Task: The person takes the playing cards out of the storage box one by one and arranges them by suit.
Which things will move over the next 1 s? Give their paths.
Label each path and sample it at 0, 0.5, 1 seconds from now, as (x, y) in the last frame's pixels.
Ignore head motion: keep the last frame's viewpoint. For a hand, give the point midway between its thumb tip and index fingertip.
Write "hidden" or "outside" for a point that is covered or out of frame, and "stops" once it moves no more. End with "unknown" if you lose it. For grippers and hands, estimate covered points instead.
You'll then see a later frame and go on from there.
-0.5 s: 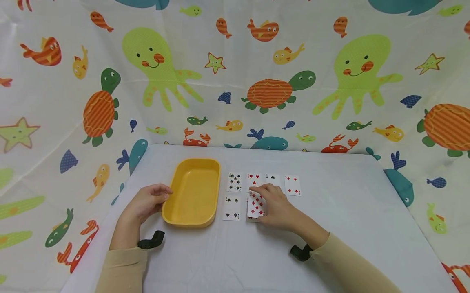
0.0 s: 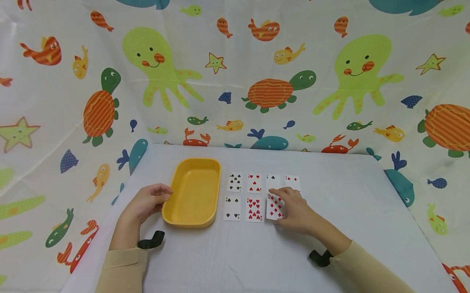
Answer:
stack of playing cards with a red diamond card on top: (275, 206) (291, 212) (299, 214)
right hand: (268, 207) (284, 212) (293, 213)

